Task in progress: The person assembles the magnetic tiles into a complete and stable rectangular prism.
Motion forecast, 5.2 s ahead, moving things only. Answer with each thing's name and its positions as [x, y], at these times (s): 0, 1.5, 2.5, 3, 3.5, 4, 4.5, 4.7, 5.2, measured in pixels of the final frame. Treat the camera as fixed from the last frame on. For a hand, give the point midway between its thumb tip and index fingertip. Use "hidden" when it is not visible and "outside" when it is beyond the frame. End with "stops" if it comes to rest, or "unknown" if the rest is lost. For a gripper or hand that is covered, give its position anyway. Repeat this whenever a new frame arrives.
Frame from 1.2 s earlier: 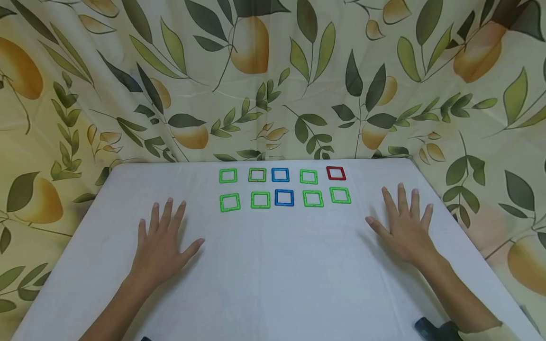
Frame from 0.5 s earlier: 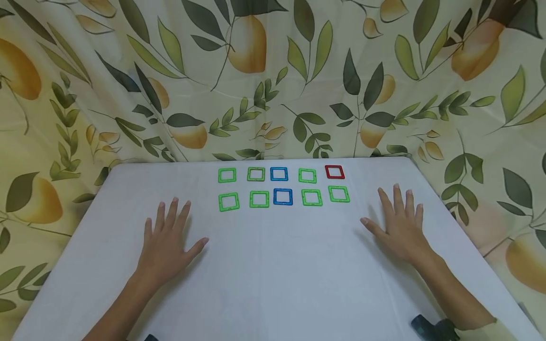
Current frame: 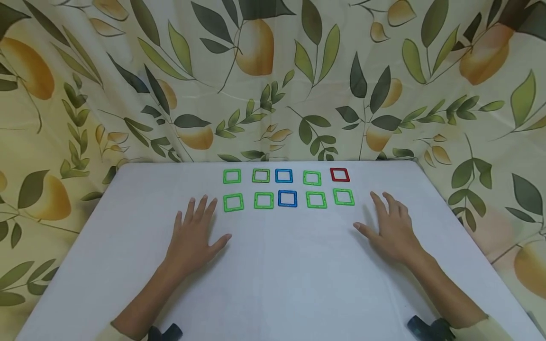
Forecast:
left hand: [232, 217] [271, 206] [283, 202] [291, 197] [294, 195] [297, 196] [299, 198] stops
right hand: [372, 208] [346, 205] [337, 203] [334, 201] [330, 199] [328, 199] [323, 200] stops

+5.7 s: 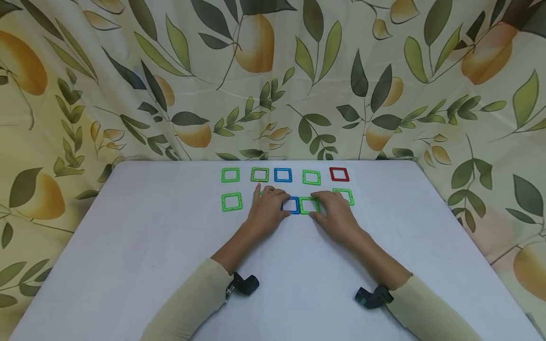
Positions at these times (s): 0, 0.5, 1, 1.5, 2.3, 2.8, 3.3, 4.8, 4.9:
green square magnetic tile: [262, 195] [262, 195] [262, 195] [262, 195] [265, 202] [265, 201] [267, 200] [275, 205] [275, 205]
left hand: [300, 204] [299, 210] [298, 208] [278, 199] [274, 202] [275, 201] [279, 199] [286, 204] [286, 204]

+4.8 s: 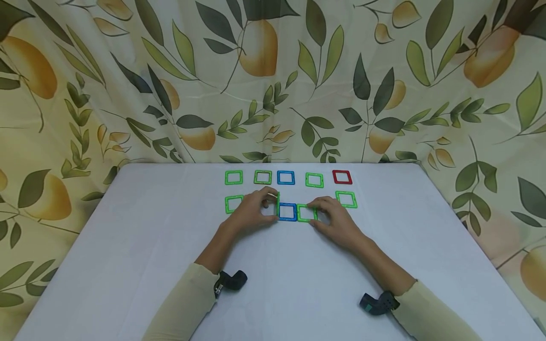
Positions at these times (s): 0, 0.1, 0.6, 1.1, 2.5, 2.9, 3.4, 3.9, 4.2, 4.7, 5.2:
green square magnetic tile: [346, 199] [346, 199] [346, 199] [346, 199] [345, 199] [346, 198] [347, 199] [345, 198] [341, 198] [334, 198] [317, 200]

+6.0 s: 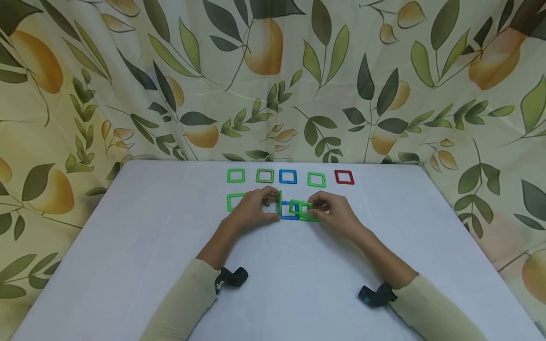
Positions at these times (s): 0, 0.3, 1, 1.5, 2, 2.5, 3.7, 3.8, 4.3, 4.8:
green square magnetic tile: [300, 208] [296, 209] [292, 213] [291, 213] [291, 212] [291, 212] [292, 211] [292, 211] [291, 210] [289, 207]
right hand: [318, 209] [314, 209] [309, 212] [308, 214] [308, 214] [309, 214] [330, 182] stops

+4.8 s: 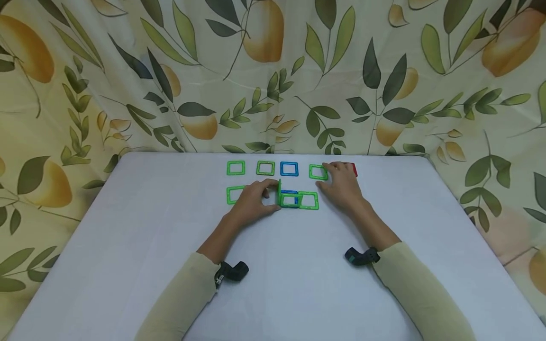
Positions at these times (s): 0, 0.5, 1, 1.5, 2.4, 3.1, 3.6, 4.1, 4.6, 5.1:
green square magnetic tile: [318, 172] [316, 174] [317, 175] [317, 176] [314, 185] [307, 192] stops
right hand: [329, 173] [329, 173] [331, 175] [334, 175] [332, 187] [326, 193] [333, 186] [354, 169] [356, 171] [356, 174]

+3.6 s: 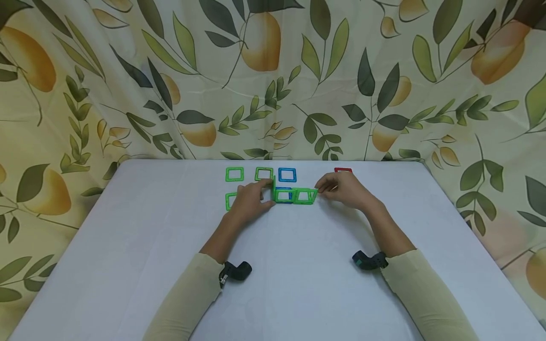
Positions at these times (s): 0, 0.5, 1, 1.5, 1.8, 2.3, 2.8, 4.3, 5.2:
green square magnetic tile: [303, 197] [303, 197] [303, 197] [303, 197] [302, 196] [299, 204] [298, 209] [301, 212] [303, 215]
green square magnetic tile: [274, 189] [274, 189] [274, 189] [274, 189] [274, 187] [274, 184] [277, 185] [283, 186] [285, 188]
green square magnetic tile: [305, 197] [305, 198] [305, 198] [305, 198] [304, 198] [297, 207] [292, 212] [292, 215] [294, 218]
red square magnetic tile: [344, 172] [345, 175] [343, 178] [345, 180] [345, 181] [346, 181] [340, 180] [302, 190] [300, 193]
right hand: [330, 191] [351, 174] [353, 176] [353, 179] [353, 181] [353, 190] [351, 188] [314, 200] [313, 201]

